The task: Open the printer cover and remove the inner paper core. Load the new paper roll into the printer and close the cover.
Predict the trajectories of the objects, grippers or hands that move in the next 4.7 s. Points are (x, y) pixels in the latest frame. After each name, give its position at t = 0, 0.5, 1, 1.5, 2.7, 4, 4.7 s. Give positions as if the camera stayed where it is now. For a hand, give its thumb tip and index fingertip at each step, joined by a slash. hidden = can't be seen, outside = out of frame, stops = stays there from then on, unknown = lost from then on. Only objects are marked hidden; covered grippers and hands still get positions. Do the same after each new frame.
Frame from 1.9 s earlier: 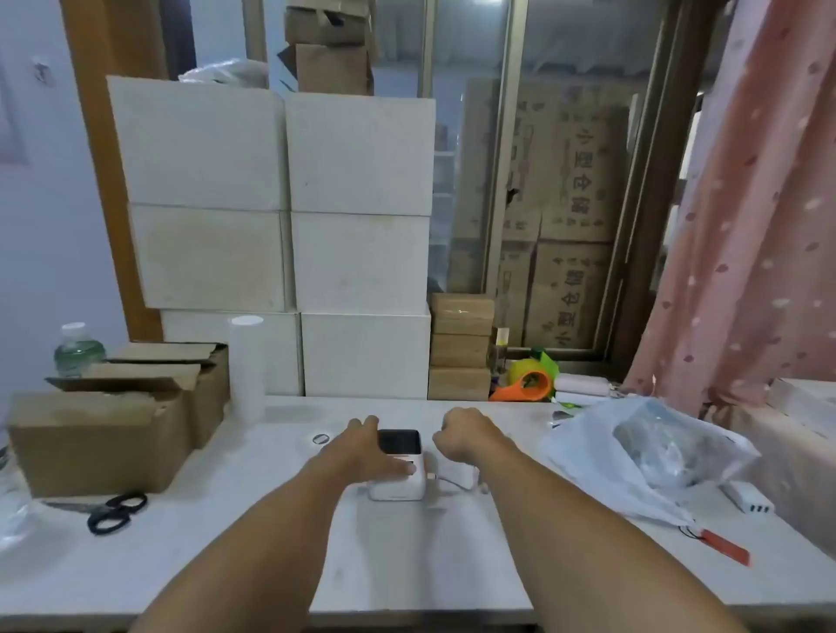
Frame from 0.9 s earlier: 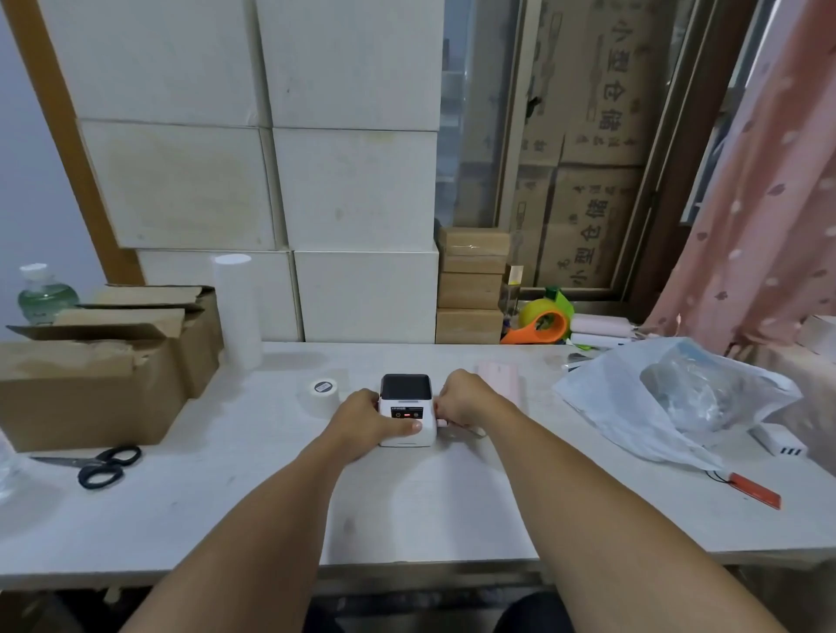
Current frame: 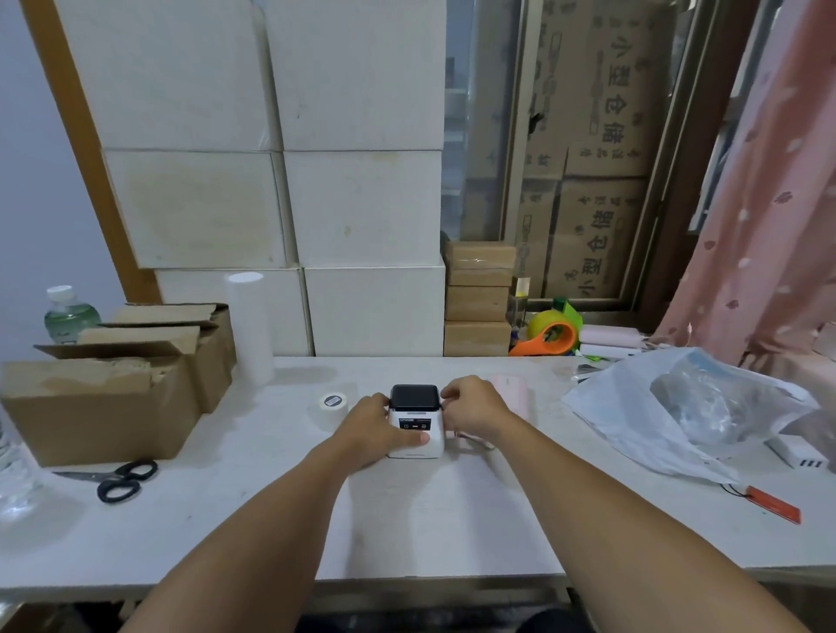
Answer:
white plastic paper core: hidden hidden (415, 409) (415, 409) (400, 412) (550, 400) hidden
left hand: (427, 438)/(401, 413) (392, 422)/(388, 426) (382, 396)/(408, 383) (389, 400)/(414, 372) (417, 432)/(407, 401) (418, 430)/(411, 410) (410, 407)/(392, 400)
right hand: (453, 416)/(440, 407) (462, 400)/(446, 392) (451, 378)/(442, 370) (446, 391)/(435, 370) (426, 418)/(420, 419) (544, 409)/(547, 395) (542, 407)/(567, 398)

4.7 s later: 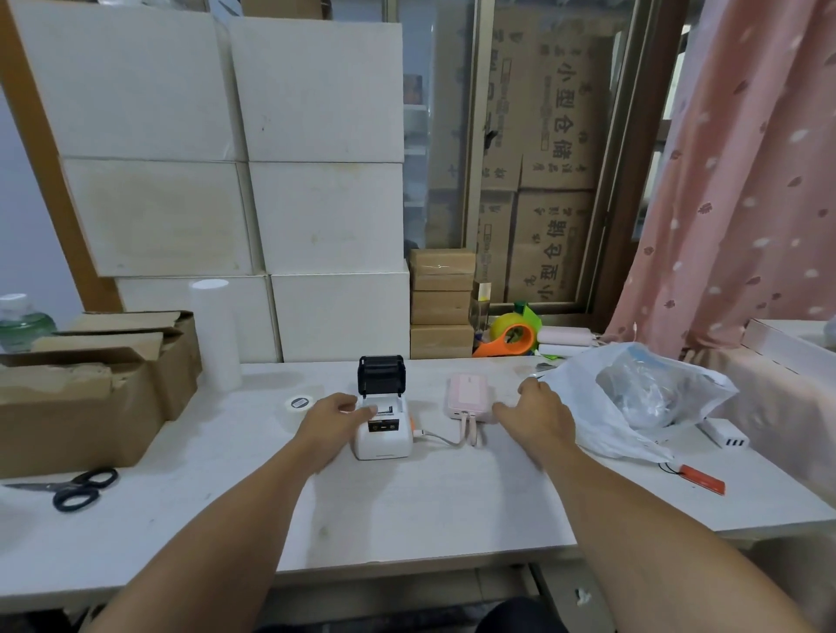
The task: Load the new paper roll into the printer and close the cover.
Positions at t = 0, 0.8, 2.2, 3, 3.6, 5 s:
small white label paper roll: (299, 410) (297, 407) (346, 349) (377, 346) (387, 348) (384, 362)
left hand: (374, 405)/(357, 400) (312, 416)/(292, 400) (360, 358)/(346, 344) (393, 343)/(372, 333) (407, 363)/(381, 339) (377, 352)/(375, 346)
right hand: (499, 401)/(522, 392) (434, 358)/(441, 359) (381, 332)/(372, 368) (396, 351)/(407, 359) stops

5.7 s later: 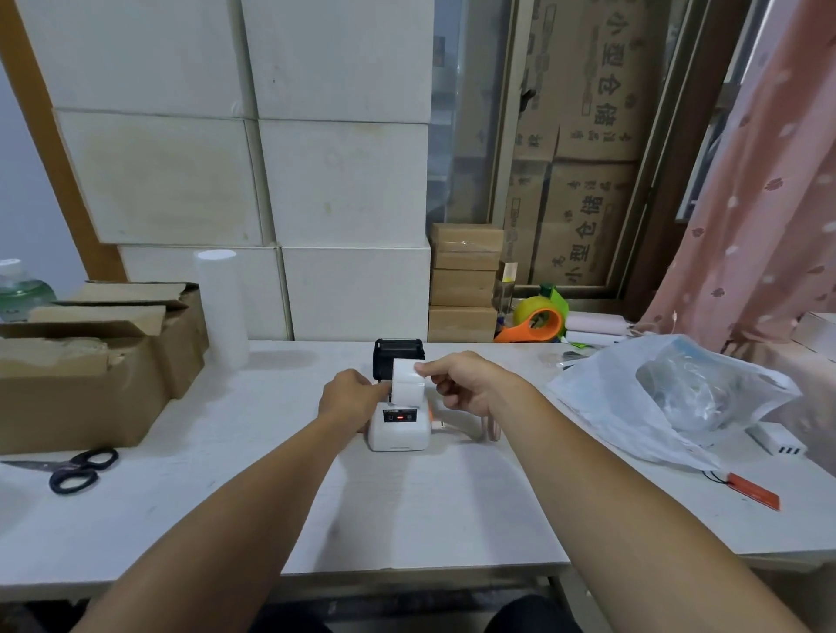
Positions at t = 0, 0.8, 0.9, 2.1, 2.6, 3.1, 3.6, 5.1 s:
left hand: (392, 385)/(372, 399) (374, 393)/(365, 413) (371, 395)/(365, 414) (383, 384)/(394, 382) (391, 397)/(397, 388) (400, 404)/(397, 393) (407, 438)/(392, 398) (378, 388)/(374, 386)
right hand: (414, 374)/(431, 374) (405, 398)/(420, 394) (405, 399)/(420, 394) (403, 391)/(416, 395) (420, 399)/(415, 398) (416, 392)/(401, 385) (417, 393)/(404, 381) (415, 385)/(423, 389)

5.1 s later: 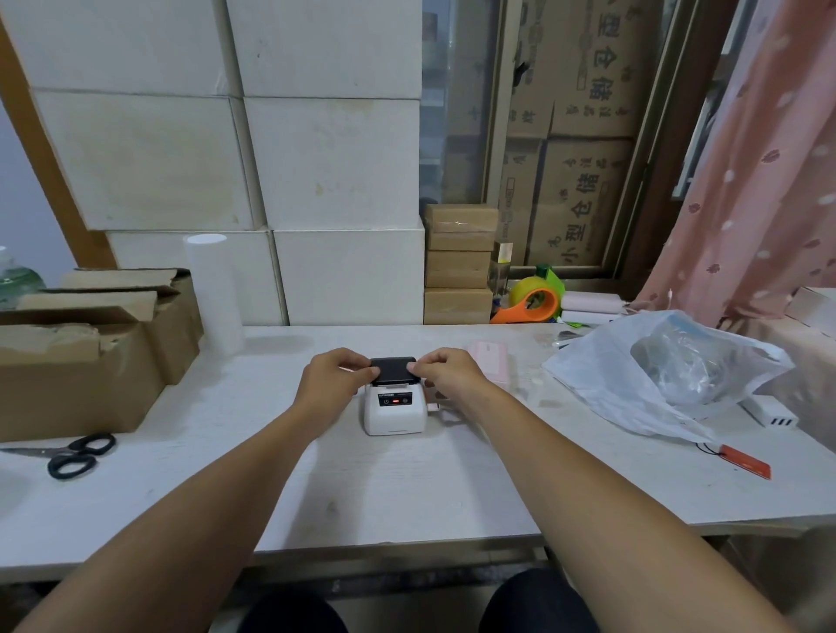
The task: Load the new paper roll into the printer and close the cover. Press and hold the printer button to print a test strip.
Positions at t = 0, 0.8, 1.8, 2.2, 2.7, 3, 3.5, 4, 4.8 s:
right hand: (411, 365)/(419, 370) (403, 371)/(410, 380) (403, 402)/(413, 379) (409, 389)/(408, 381) (415, 370)/(415, 377) stops

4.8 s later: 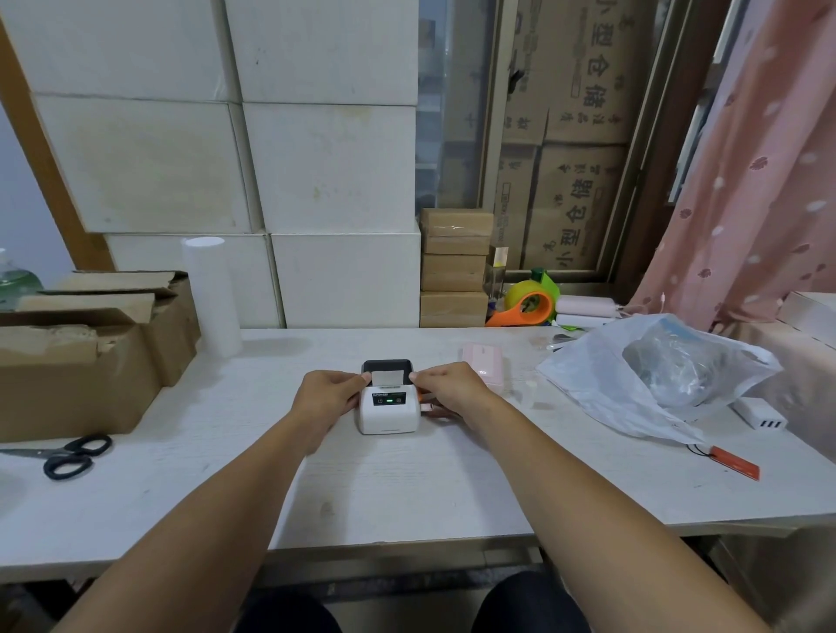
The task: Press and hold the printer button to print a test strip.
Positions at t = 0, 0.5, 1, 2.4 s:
right hand: (410, 376)/(410, 382) (408, 396)/(406, 390) (396, 397)/(409, 386) (408, 377)/(412, 384)

